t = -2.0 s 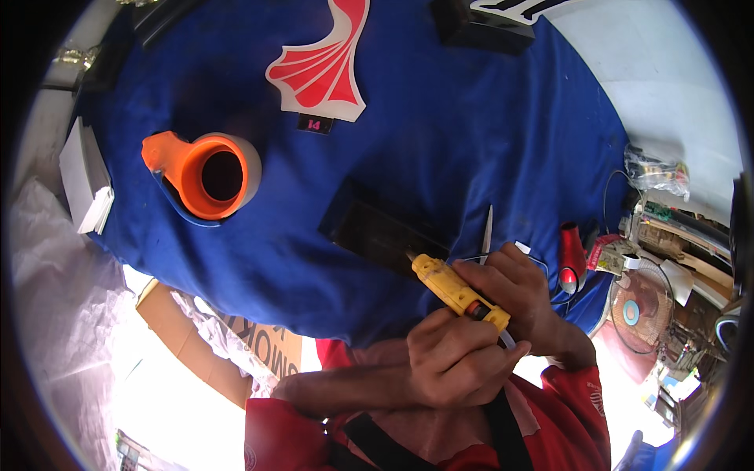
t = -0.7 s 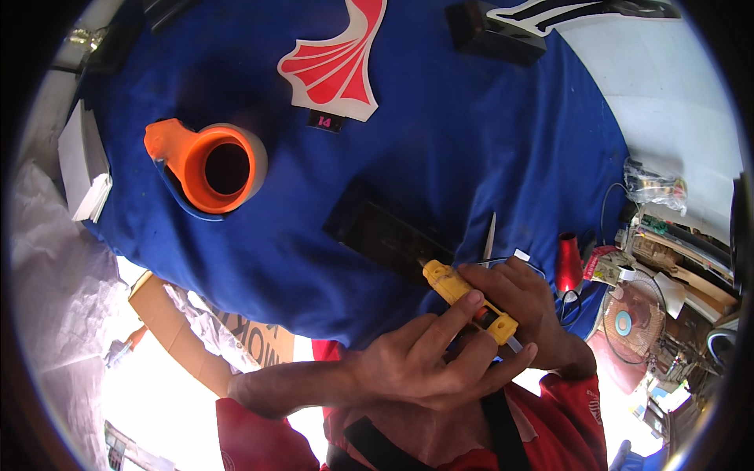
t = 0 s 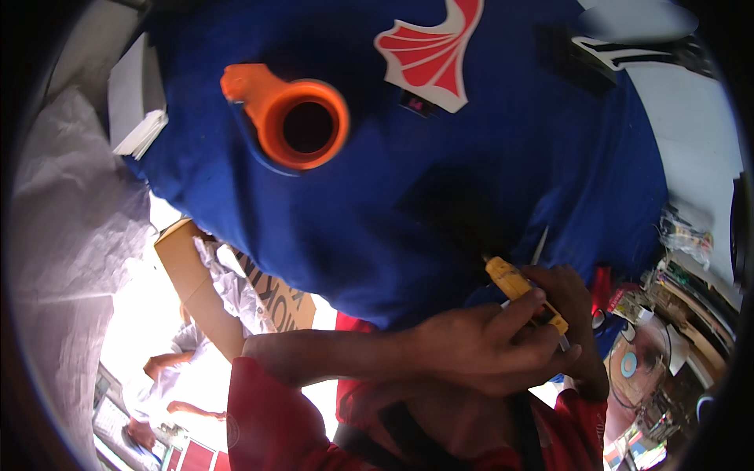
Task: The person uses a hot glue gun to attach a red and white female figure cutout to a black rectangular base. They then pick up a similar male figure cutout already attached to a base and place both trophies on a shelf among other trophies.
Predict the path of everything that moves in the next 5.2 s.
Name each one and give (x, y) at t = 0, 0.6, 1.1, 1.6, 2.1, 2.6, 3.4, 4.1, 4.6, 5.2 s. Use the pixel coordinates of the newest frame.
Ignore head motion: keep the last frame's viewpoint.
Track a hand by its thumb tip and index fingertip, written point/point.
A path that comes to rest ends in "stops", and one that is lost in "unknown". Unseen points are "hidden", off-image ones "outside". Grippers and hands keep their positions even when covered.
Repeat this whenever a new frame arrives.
yellow hot glue gun: (523, 292) (511, 308) (516, 314) (514, 317) (496, 309) (498, 301) (498, 299) (504, 302) (509, 309) (510, 319)
left hand: (539, 351)/(571, 342) (519, 353)/(556, 353) (519, 358)/(557, 365) (510, 357)/(551, 370) (536, 379)/(532, 335) (540, 354)/(533, 328) (539, 347)/(533, 325) (543, 351)/(542, 327) (545, 357)/(544, 334) (540, 374)/(538, 350)
right hand: (517, 321)/(527, 273) (508, 337)/(516, 276) (510, 344)/(521, 281) (511, 345)/(520, 284) (494, 338)/(504, 278) (496, 315)/(501, 267) (493, 318)/(500, 267) (503, 326)/(510, 269) (508, 330)/(512, 280) (510, 341)/(518, 289)

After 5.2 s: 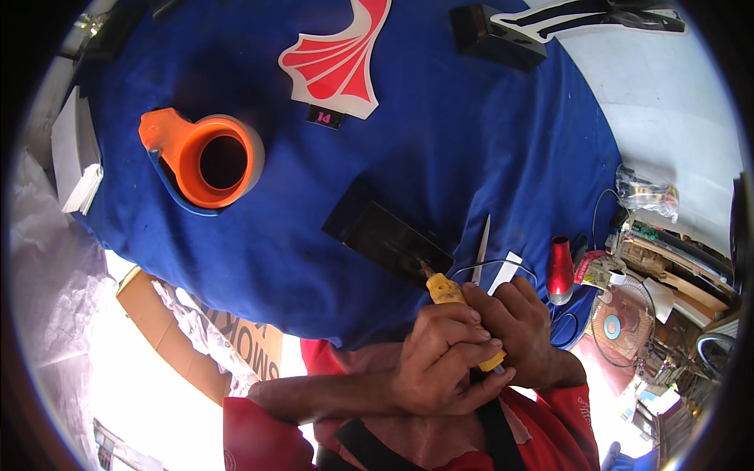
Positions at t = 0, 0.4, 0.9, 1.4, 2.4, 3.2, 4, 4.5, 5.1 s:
yellow hot glue gun: (462, 318) (460, 315) (447, 304) (448, 299) (460, 307) (468, 315) (453, 301) (452, 299) (460, 304)
left hand: (506, 367)/(496, 346) (503, 362)/(495, 342) (498, 349)/(492, 330) (499, 338)/(495, 323) (506, 348)/(503, 331) (513, 355)/(507, 338) (507, 340)/(500, 324) (504, 335)/(496, 321) (507, 338)/(502, 324)
right hand: (469, 339)/(466, 286) (465, 336)/(461, 284) (452, 320)/(448, 267) (450, 312)/(446, 262) (462, 323)/(459, 274) (472, 328)/(471, 281) (459, 317)/(452, 264) (457, 315)/(451, 261) (463, 322)/(457, 270)

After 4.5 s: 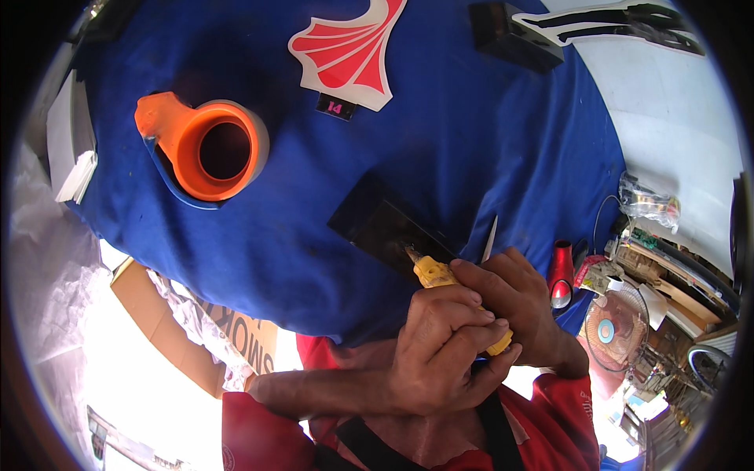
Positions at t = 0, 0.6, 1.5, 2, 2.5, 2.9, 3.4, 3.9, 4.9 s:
yellow hot glue gun: (458, 301) (466, 307) (470, 303) (468, 305) (469, 308) (476, 308) (477, 308) (476, 310) (492, 319)
left hand: (508, 340)/(503, 327) (511, 343)/(508, 330) (514, 342)/(486, 329) (508, 344)/(480, 354) (509, 346)/(490, 346) (511, 347)/(500, 340) (514, 347)/(498, 349) (510, 348)/(501, 346) (387, 288)/(366, 281)
right hand: (461, 317)/(459, 263) (467, 324)/(464, 272) (455, 325)/(465, 272) (457, 326)/(465, 274) (461, 328)/(468, 272) (470, 334)/(474, 277) (475, 332)/(476, 278) (472, 333)/(475, 280) (462, 346)/(483, 293)

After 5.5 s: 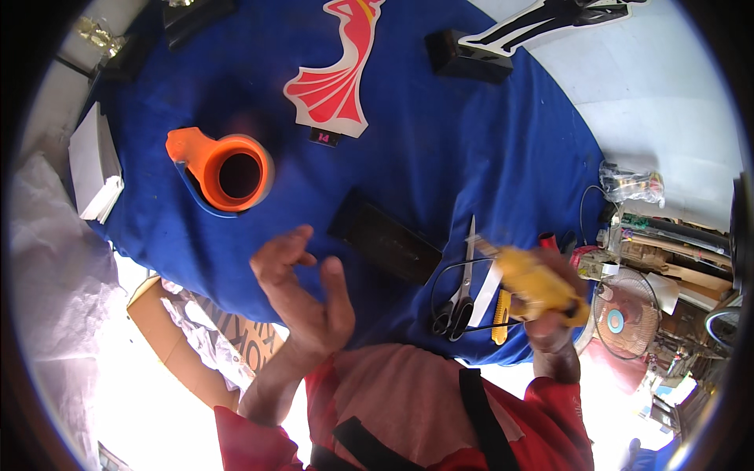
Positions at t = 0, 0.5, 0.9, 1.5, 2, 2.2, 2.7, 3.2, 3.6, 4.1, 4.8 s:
yellow hot glue gun: (533, 280) (517, 145) (521, 174) stops
red and white female figure cutout: (351, 62) (351, 62) (351, 62) (338, 90) (616, 220) (589, 269) (538, 301) (509, 304) (496, 300) (496, 322) (511, 287)
left hand: (327, 254)/(298, 235) (341, 101)/(307, 60) (350, 106)/(319, 69) (342, 111)/(312, 75) (483, 196)/(509, 161) (436, 202)/(466, 178) (396, 224)/(407, 218) (383, 235)/(397, 225) (386, 235)/(385, 230) (386, 230)/(390, 221) (424, 256)/(349, 191)
right hand: (555, 335)/(535, 249) (489, 153)/(528, 131) (500, 190)/(537, 154) (715, 223)/(712, 203) (528, 174)/(513, 142) (513, 207)/(509, 196) (460, 246)/(465, 238) (433, 267)/(419, 252) (428, 271)/(416, 253) (429, 264)/(415, 252) (450, 225)/(431, 209)

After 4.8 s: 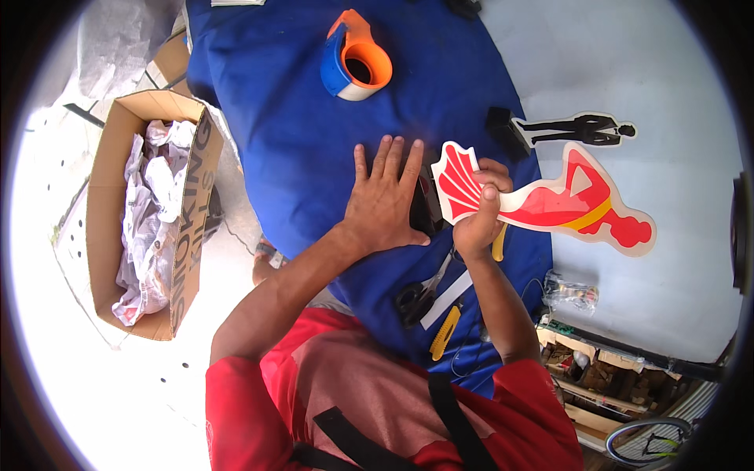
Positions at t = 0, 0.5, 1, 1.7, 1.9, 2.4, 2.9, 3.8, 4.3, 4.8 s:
red and white female figure cutout: (536, 205) (547, 170) (554, 217) (550, 202) (539, 168) (518, 155) (524, 166) (503, 140) (484, 145) (465, 169)
left hand: (418, 236)/(412, 145) (518, 212)/(540, 107) (512, 216)/(516, 196) (509, 211)/(509, 188) (505, 197)/(508, 168) (481, 155)/(452, 139) (477, 148)/(480, 142) (463, 106)/(451, 131) (460, 98)/(453, 126) (480, 104)/(465, 125)
right hand: (484, 188)/(473, 176) (474, 175)/(484, 178) (472, 190)/(480, 189) (473, 179)/(481, 170) (475, 163)/(484, 153) (474, 158)/(471, 153) (513, 161)/(485, 154) (491, 154)/(480, 142) (500, 146)/(481, 134) (530, 169)/(498, 155)

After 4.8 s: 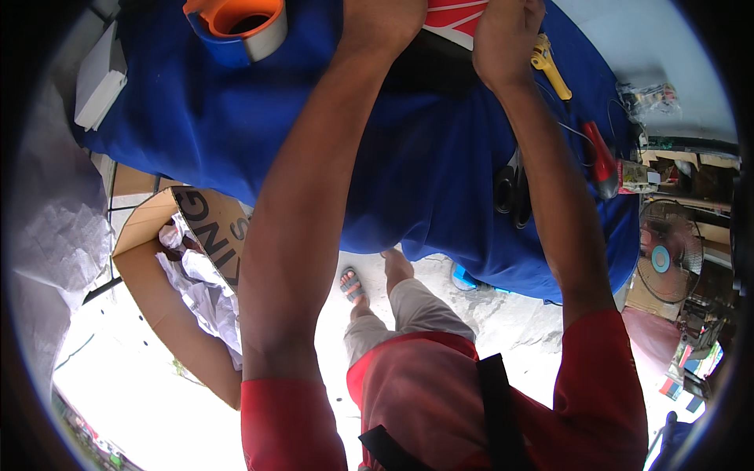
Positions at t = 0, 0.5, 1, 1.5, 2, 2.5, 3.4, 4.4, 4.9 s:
red and white female figure cutout: (454, 16) outside outside (589, 23) (546, 28) outside hidden hidden hidden
black rectangular base: (430, 67) (430, 67) (430, 67) (430, 67) (430, 67) (430, 67) (613, 31) hidden hidden
left hand: outside outside outside outside/(470, 13) outside/(453, 9) (337, 52)/(273, 36) (545, 94)/(415, 23) unknown
right hand: outside outside (473, 1)/outside (457, 36)/(446, 42) (464, 37)/(444, 25) (457, 42)/outside unknown

